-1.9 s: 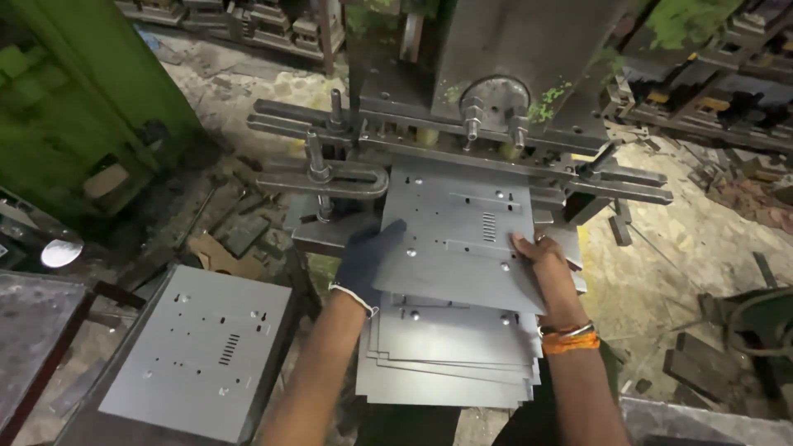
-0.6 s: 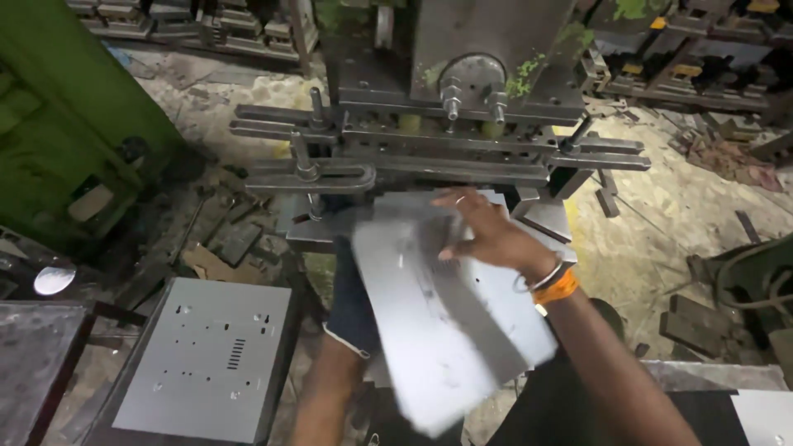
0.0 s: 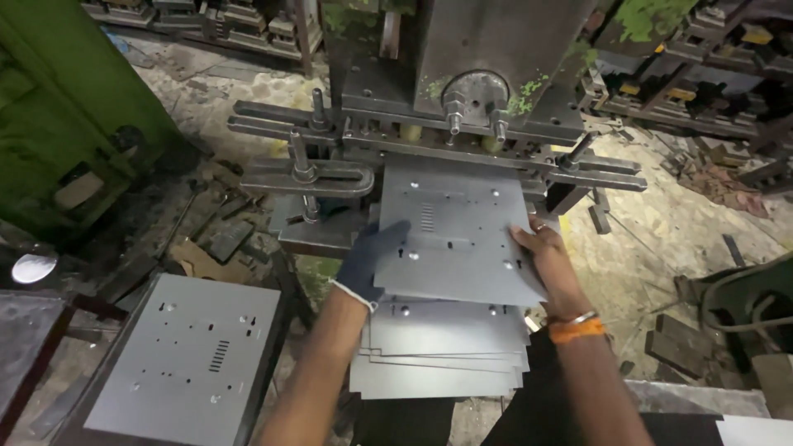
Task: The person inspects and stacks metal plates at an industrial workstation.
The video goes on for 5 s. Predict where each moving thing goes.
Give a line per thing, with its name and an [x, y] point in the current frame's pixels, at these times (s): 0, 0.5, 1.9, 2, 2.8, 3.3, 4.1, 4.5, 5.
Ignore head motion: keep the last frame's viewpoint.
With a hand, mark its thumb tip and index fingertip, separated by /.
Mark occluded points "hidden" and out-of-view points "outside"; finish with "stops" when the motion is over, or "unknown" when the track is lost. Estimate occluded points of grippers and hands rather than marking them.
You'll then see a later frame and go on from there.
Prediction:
perforated grey metal plate: [455, 230] [445, 230] [441, 273] stops
perforated grey metal plate: [188, 357] [188, 357] [200, 347] [198, 349] [179, 367] [414, 289] [448, 232] [445, 233] [453, 347]
left hand: [404, 230]/[411, 223] [387, 214]/[392, 213] [126, 343]/[114, 363] [126, 344]/[120, 367] [63, 397]/[92, 414] [350, 313]/[357, 301] [389, 225]/[391, 227] [386, 226]/[389, 220] [371, 268]/[405, 267]
right hand: [512, 231]/[510, 223] [504, 226]/[498, 217] [239, 401]/[255, 408] [238, 406]/[256, 415] [237, 405]/[248, 398] [481, 311]/[480, 323] [512, 238]/[509, 245] [495, 237]/[505, 234] [448, 292]/[441, 233]

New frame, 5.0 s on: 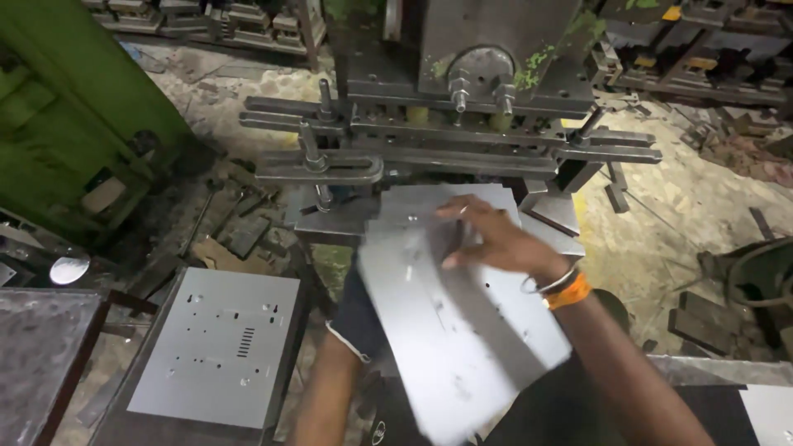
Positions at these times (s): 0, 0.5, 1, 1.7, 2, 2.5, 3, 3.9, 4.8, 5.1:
perforated grey metal plate: [458, 322] [461, 238] [451, 209] [452, 224] [447, 263] [446, 270] [444, 271] [448, 315] stops
perforated grey metal plate: [218, 344] [218, 344] [218, 344] [218, 344] [218, 344] [218, 344] [218, 344] [210, 344] [221, 346] [239, 331]
left hand: [373, 252]/[407, 248] [407, 235]/[420, 226] [401, 191]/[408, 190] [396, 210]/[395, 203] [371, 245]/[340, 223] [397, 266]/[358, 238] [450, 212]/[427, 195] [193, 296]/[168, 297] [138, 332]/[126, 369] [172, 344]/[186, 353]
right hand: [449, 269]/[440, 212] [520, 230]/[529, 218] [507, 211]/[504, 209] [509, 229]/[511, 216] [527, 260]/[548, 247] [478, 282]/[523, 249] [410, 339]/[414, 321] [270, 378]/[280, 381] [260, 388]/[270, 382] [298, 367]/[309, 346]

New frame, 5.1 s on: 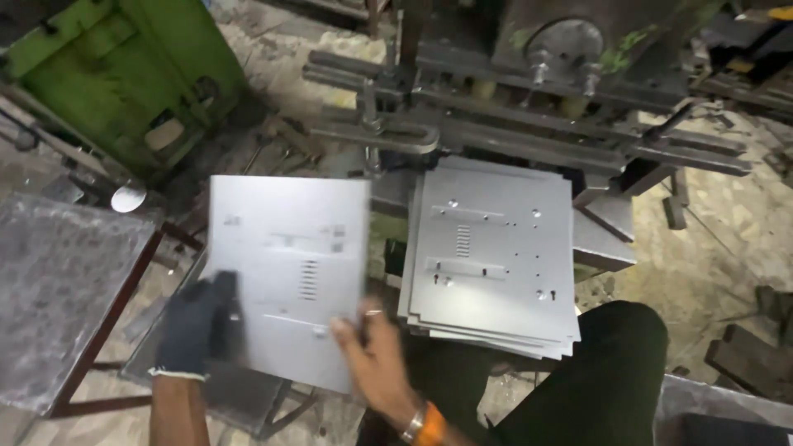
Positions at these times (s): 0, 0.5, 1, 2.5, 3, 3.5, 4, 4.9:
perforated grey metal plate: [289, 278] [534, 203] [521, 192] [527, 284] [536, 197] [520, 194] [520, 202] [508, 261]
left hand: [224, 278]/[235, 290] [465, 202]/[472, 198] [446, 182]/[449, 183] [478, 242]/[497, 233] [478, 180]/[486, 174] [462, 162]/[466, 156] [458, 167]/[457, 164] [463, 233]/[417, 210]
right hand: [343, 323]/[354, 305] [593, 232]/[582, 222] [578, 214]/[569, 208] [508, 234]/[528, 166] [593, 211]/[583, 211] [581, 199]/[576, 192] [579, 208]/[574, 200] [578, 258]/[580, 252]

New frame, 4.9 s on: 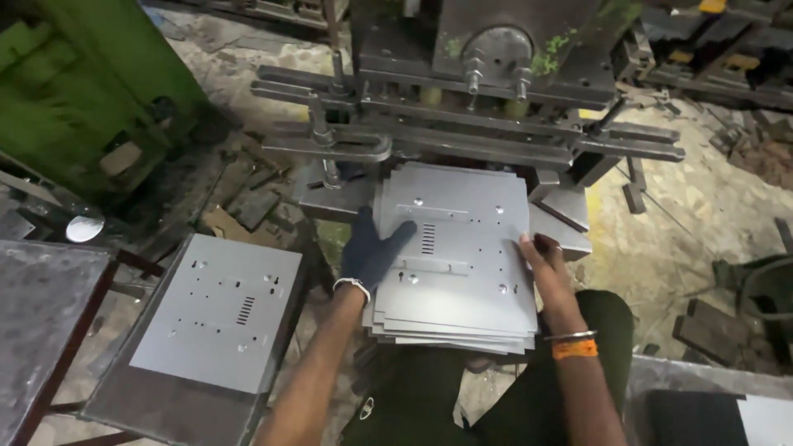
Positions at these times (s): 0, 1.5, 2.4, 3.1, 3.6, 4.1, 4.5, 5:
bunch of grey metal plates: hidden [488, 278] [486, 301] [496, 309] [496, 311] [498, 324] [482, 376] [458, 369]
bunch of grey metal plates: [449, 341] [483, 183] stops
left hand: [414, 229]/[371, 209] [456, 255]/[400, 198] [465, 263]/[424, 198] [475, 269]/[448, 200] [487, 250]/[452, 222] [495, 261]/[445, 245] [455, 322]/[402, 299] [431, 304]/[379, 283]
right hand: [528, 243]/[533, 237] [548, 276]/[548, 277] [558, 283]/[547, 281] [562, 313]/[566, 299] [562, 313]/[567, 299] [574, 323]/[571, 311] [550, 363]/[539, 353] [524, 331]/[519, 320]

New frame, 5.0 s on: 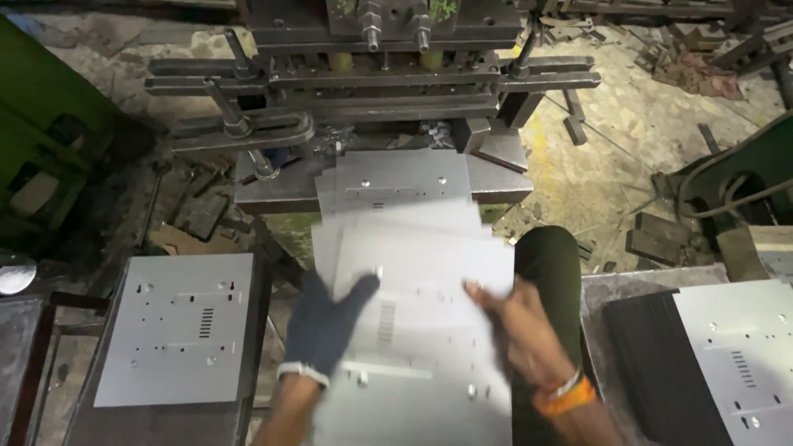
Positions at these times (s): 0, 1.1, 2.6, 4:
bunch of grey metal plates: [415, 334] [437, 198] [703, 329] [783, 354]
left hand: [375, 279]/[329, 270] [381, 179]/[306, 145] [597, 295]/[601, 282] [692, 331]/[694, 333]
right hand: [470, 285]/[468, 276] [489, 188]/[513, 170] [760, 285]/[750, 324] [774, 317]/outside

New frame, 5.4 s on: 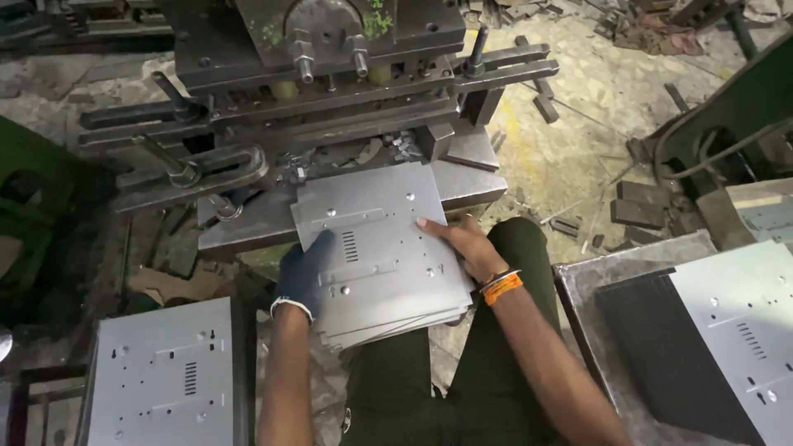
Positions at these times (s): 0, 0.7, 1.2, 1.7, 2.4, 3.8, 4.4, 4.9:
bunch of grey metal plates: [382, 254] [451, 272] outside outside outside outside outside outside
left hand: [326, 234]/[333, 239] [397, 234]/[389, 234] [744, 178]/[705, 152] outside outside [716, 264]/[676, 238] [722, 277]/[678, 251] [505, 212]/[502, 208]
right hand: [422, 222]/[430, 219] [493, 244]/[492, 244] outside outside outside outside outside [553, 217]/[560, 193]

